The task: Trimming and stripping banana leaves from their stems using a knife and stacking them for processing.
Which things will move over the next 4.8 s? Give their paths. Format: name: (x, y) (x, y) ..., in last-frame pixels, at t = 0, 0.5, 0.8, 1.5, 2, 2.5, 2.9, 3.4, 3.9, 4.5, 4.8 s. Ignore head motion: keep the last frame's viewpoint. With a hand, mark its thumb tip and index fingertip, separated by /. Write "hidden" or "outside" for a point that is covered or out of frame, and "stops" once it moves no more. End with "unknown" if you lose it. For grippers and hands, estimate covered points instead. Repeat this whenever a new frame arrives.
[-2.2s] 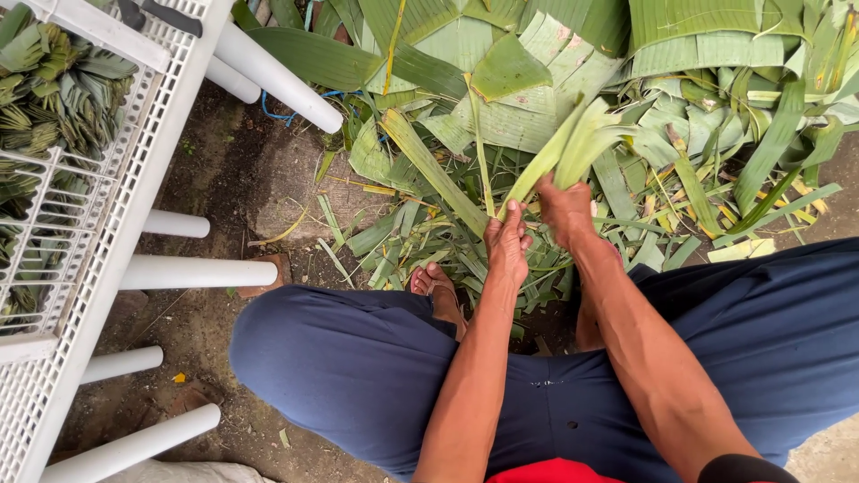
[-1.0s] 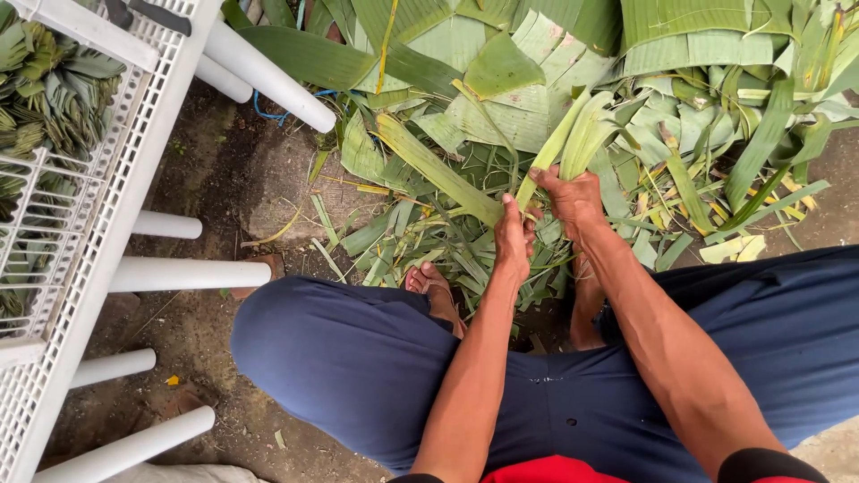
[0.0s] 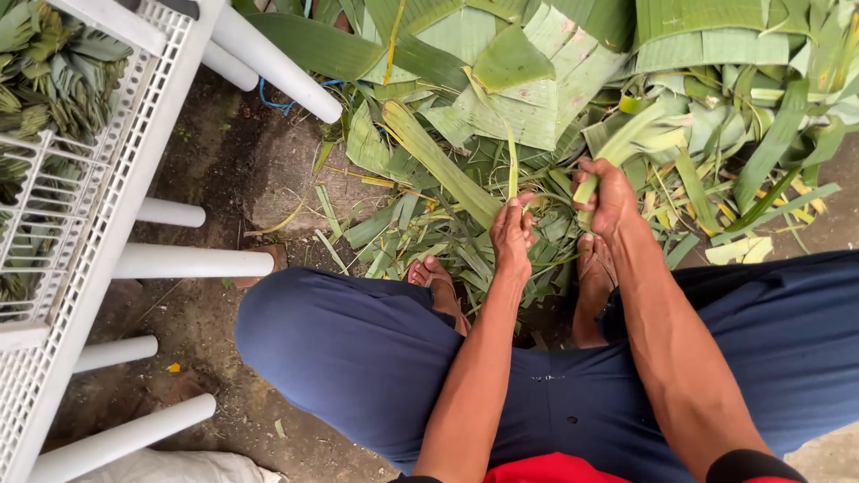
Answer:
banana leaf section with thin rib: (456, 182) (482, 159) (477, 152) (474, 163) (486, 160) (499, 164) (512, 172) stops
bundle of pale green leaf strips: (623, 145) (560, 153) (556, 151) (583, 159) (584, 149) (553, 147) (557, 148) stops
left hand: (512, 201)/(529, 197) (528, 218)/(532, 226) (480, 199)/(499, 195) (473, 198)/(483, 205) (479, 196)/(486, 198) (490, 197)/(496, 202) (501, 201)/(506, 205) (500, 202)/(503, 201) stops
right hand: (586, 167)/(582, 165) (520, 196)/(537, 206) (506, 190)/(531, 206) (555, 162)/(535, 177) (554, 166)/(532, 184) (509, 194)/(514, 195) (514, 195)/(523, 197) (519, 195)/(524, 195) stops

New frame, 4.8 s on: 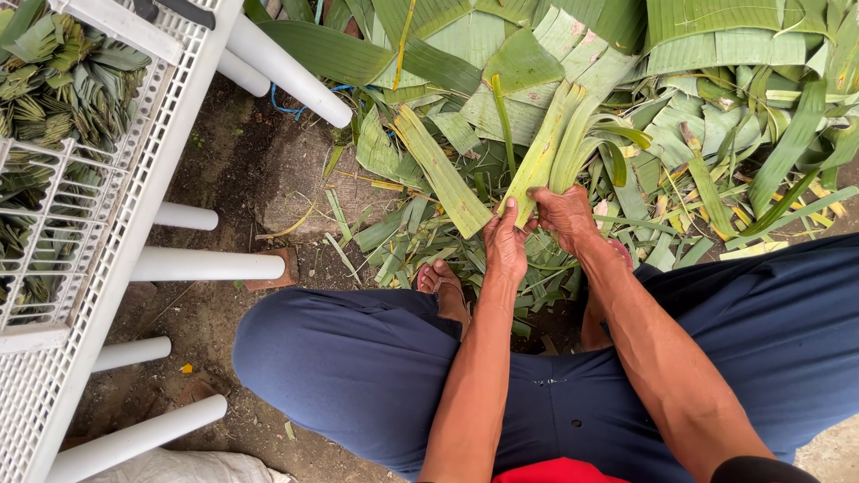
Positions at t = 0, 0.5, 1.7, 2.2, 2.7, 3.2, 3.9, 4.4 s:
banana leaf section with thin rib: (532, 172) (533, 170) (507, 162) (512, 168) (512, 174) (527, 164) (497, 167) (505, 167)
bundle of pale green leaf strips: (573, 150) (572, 148) (584, 158) (612, 148) (676, 141) (590, 148) (604, 148) (672, 142)
left hand: (512, 198)/(515, 197) (511, 199)/(513, 197) (492, 200)/(511, 196) (513, 196)/(527, 193) (511, 200)/(524, 199) (516, 199)/(527, 196) (492, 198)/(507, 202) (497, 199)/(510, 200)
right hand: (533, 197)/(537, 196) (532, 198)/(536, 202) (530, 194)/(538, 201) (552, 171)/(569, 183) (625, 144)/(631, 154) (549, 180)/(550, 181) (569, 174)/(572, 172) (639, 141)/(622, 154)

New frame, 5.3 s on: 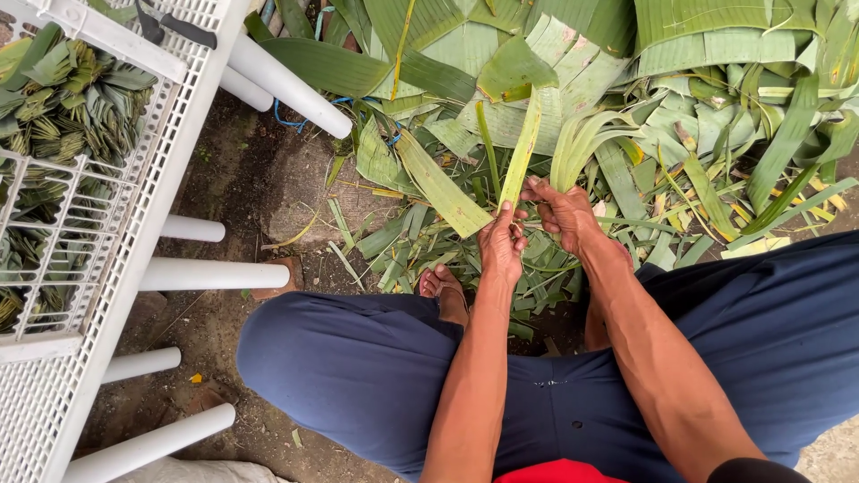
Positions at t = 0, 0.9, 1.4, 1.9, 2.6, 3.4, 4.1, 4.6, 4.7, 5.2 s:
banana leaf section with thin rib: (517, 172) (482, 174) (483, 175) (484, 175) (481, 178) (481, 174) (479, 181) (478, 182) stops
bundle of pale green leaf strips: (572, 150) (576, 149) (568, 151) (569, 152) (590, 144) (571, 147) (566, 147) (564, 150) (563, 150) (556, 154)
left hand: (506, 200)/(517, 211) (508, 201)/(509, 190) (521, 204)/(511, 195) (516, 206)/(509, 196) (511, 204)/(511, 202) (492, 203)/(510, 212) (510, 199)/(511, 205) (515, 200)/(515, 205) (515, 200)/(513, 206) (509, 204)/(506, 208)
right hand: (529, 180)/(534, 189) (531, 191)/(535, 189) (528, 195)/(532, 193) (528, 191)/(532, 189) (540, 179)/(544, 180) (532, 194)/(538, 192) (527, 198)/(532, 195) (527, 199)/(531, 197) (527, 200)/(531, 198) (524, 203)/(528, 208)

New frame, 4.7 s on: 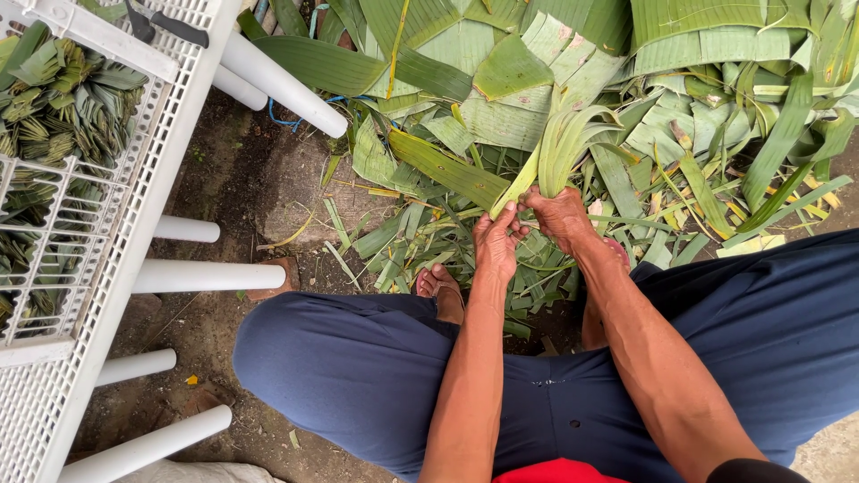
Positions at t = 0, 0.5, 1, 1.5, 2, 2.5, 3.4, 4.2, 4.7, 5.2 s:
banana leaf section with thin rib: (476, 182) (470, 185) (470, 186) (468, 185) (474, 184) (459, 185) (466, 181) (461, 181) (427, 187) (417, 183)
bundle of pale green leaf strips: (561, 150) (554, 154) (553, 157) (567, 158) (620, 140) (713, 135) (586, 148) (590, 150) (596, 154) (652, 143)
left hand: (513, 201)/(512, 206) (507, 205)/(505, 208) (508, 203)/(503, 209) (506, 199)/(503, 207) (521, 206)/(522, 208) (490, 205)/(497, 208) (477, 201)/(524, 220) (498, 198)/(512, 200) (486, 203)/(504, 204) (461, 204)/(473, 206)
right hand: (525, 201)/(529, 199) (522, 203)/(527, 209) (517, 209)/(521, 213) (517, 196)/(520, 191) (564, 162)/(568, 161) (682, 124)/(688, 130) (537, 181)/(547, 196) (545, 182)/(551, 191) (541, 183)/(550, 191) (624, 145)/(613, 164)

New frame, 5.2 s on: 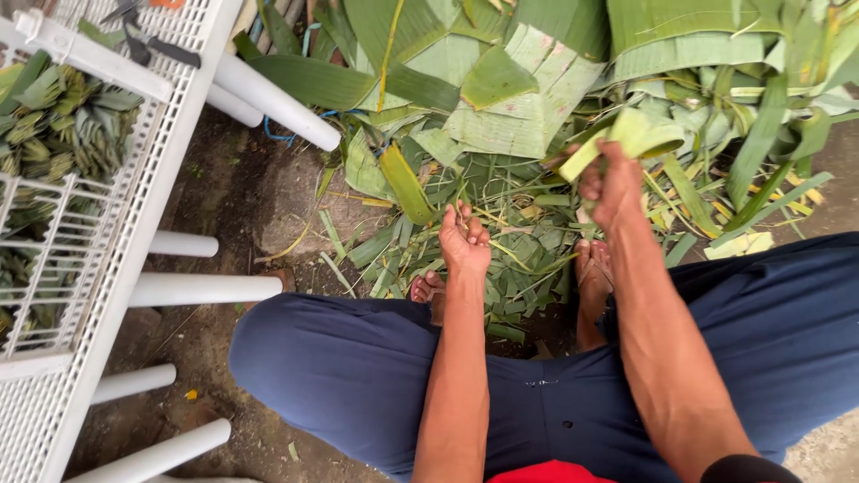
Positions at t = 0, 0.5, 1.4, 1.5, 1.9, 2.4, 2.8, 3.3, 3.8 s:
banana leaf section with thin rib: (408, 188) (435, 181) (502, 160) (507, 160) (503, 161) (433, 8) (486, 48) (525, 53) (525, 53)
bundle of pale green leaf strips: (625, 138) (566, 160) (560, 155) (569, 154) (566, 131) (612, 115) (588, 109) (477, 172) (325, 136)
left hand: (447, 205)/(459, 207) (473, 220)/(481, 225) (509, 220)/(504, 224) (514, 229)/(513, 223) (494, 196)/(493, 191) (450, 12)/outside (473, 121)/(452, 132) (484, 136)/(497, 151) (373, 159)/(364, 171)
right hand: (599, 141)/(589, 159) (533, 191)/(538, 191) (518, 187)/(517, 201) (519, 188)/(522, 196) (523, 179)/(528, 183) (569, 141)/(559, 149) (546, 145)/(541, 161) (475, 216)/(462, 228) unknown

